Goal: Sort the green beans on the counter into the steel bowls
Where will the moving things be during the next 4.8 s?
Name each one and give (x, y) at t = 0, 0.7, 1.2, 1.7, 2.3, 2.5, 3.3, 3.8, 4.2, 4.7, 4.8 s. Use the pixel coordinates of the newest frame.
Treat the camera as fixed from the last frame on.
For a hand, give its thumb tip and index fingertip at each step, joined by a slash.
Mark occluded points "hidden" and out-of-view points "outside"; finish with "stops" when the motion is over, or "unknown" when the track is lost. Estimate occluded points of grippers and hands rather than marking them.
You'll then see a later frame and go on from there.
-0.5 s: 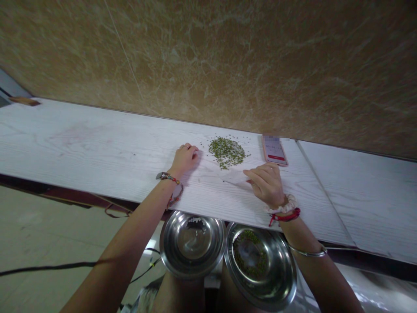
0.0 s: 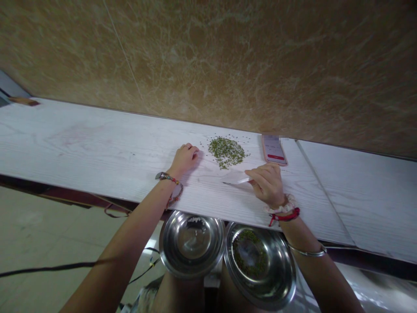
translucent plastic scraper: (237, 179) (236, 168) (238, 170) (240, 174) stops
right hand: (248, 176)/(241, 175) (245, 171)/(239, 167) (247, 172)/(244, 169) (252, 173)/(247, 171) (253, 172)/(249, 170) (254, 173)/(249, 172) (254, 171)/(250, 169) (248, 173)/(245, 171) stops

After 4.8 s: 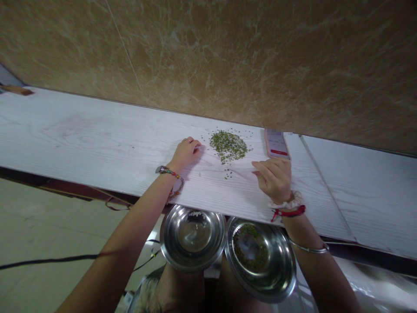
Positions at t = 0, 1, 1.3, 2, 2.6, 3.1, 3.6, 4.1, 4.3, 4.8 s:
translucent plastic scraper: (243, 167) (246, 165) (245, 164) (243, 167) (242, 163) (240, 165) (240, 165) (241, 169) (240, 169) (235, 175)
right hand: (253, 169)/(248, 166) (255, 167)/(252, 165) (254, 166)/(252, 164) (252, 168)/(250, 165) (250, 164)/(248, 162) (247, 166)/(245, 165) (248, 166)/(244, 163) (250, 169)/(246, 167) (248, 169)/(245, 167) (248, 175)/(243, 174)

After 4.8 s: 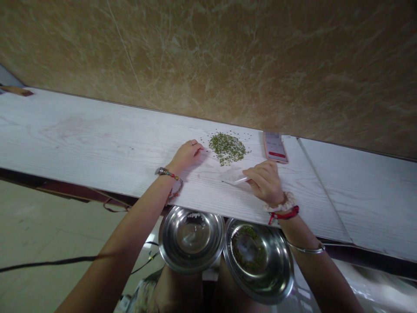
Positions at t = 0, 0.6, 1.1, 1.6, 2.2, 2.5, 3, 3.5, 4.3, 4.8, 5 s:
translucent plastic scraper: (234, 177) (246, 189) (249, 185) (256, 211) (267, 239) (271, 200) (241, 160) (242, 164) stops
small cluster of green beans: (227, 182) (234, 192) (236, 194) (245, 214) hidden hidden hidden hidden hidden hidden hidden
left hand: (199, 152)/(203, 152) (222, 175)/(226, 154) (224, 176)/(228, 156) (227, 188)/(238, 166) (228, 191)/(243, 174) (221, 170)/(226, 152) (211, 156)/(210, 142) (211, 157)/(211, 144) stops
right hand: (246, 177)/(242, 176) (257, 188)/(253, 189) (260, 185)/(257, 186) (271, 208)/(265, 209) (291, 242)/(284, 239) (289, 199)/(283, 196) (253, 159)/(250, 156) (250, 164)/(246, 162) (252, 167)/(248, 166) stops

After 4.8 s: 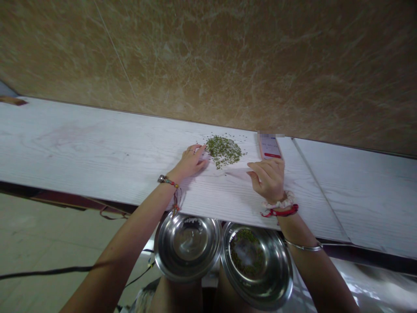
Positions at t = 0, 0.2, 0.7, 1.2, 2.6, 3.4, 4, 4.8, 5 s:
translucent plastic scraper: (239, 170) (237, 168) (236, 168) (234, 167) (237, 173) (233, 180) (258, 223) (253, 175) (241, 160)
left hand: (205, 161)/(206, 147) (205, 161)/(206, 147) (205, 161)/(206, 148) (205, 162)/(206, 148) (205, 161)/(206, 148) (204, 161)/(205, 148) (222, 177)/(230, 162) (206, 154)/(206, 141) (203, 153)/(201, 141)
right hand: (248, 169)/(245, 168) (247, 168)/(244, 167) (245, 168)/(243, 166) (243, 168)/(240, 165) (245, 170)/(242, 168) (244, 178)/(240, 178) (280, 228)/(273, 226) (266, 176)/(262, 174) (250, 159)/(247, 158)

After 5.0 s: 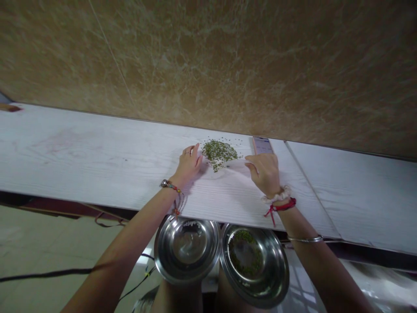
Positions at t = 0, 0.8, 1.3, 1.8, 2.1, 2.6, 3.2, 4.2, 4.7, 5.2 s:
translucent plastic scraper: (237, 163) (235, 155) (237, 161) (239, 167) (239, 165) (241, 167) (249, 167) (252, 171) (261, 178) (264, 183)
small cluster of green beans: hidden hidden hidden (234, 173) (235, 171) (237, 173) (239, 175) (241, 179) (246, 186) (247, 187)
right hand: (245, 161)/(243, 161) (243, 156)/(240, 155) (246, 159)/(244, 158) (249, 163)/(246, 162) (248, 162)/(247, 161) (250, 162)/(249, 163) (259, 163)/(258, 163) (261, 165)/(260, 165) (271, 172)/(270, 172) (277, 180)/(275, 179)

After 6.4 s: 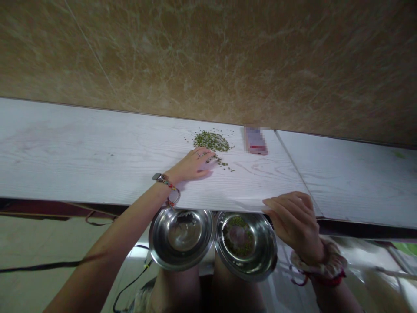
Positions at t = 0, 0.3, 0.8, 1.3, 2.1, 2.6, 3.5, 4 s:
translucent plastic scraper: (251, 205) (256, 207) (248, 171) (247, 169) (241, 155) (244, 166) (250, 173) (252, 174)
a few green beans: hidden hidden (231, 170) (231, 170) (231, 170) (232, 170) (237, 177) (240, 185)
right hand: (266, 207)/(263, 207) (270, 207)/(267, 206) (259, 170)/(258, 170) (257, 169)/(257, 168) (247, 152)/(247, 152) (253, 164)/(252, 163) (261, 172)/(259, 170) (262, 175)/(259, 172)

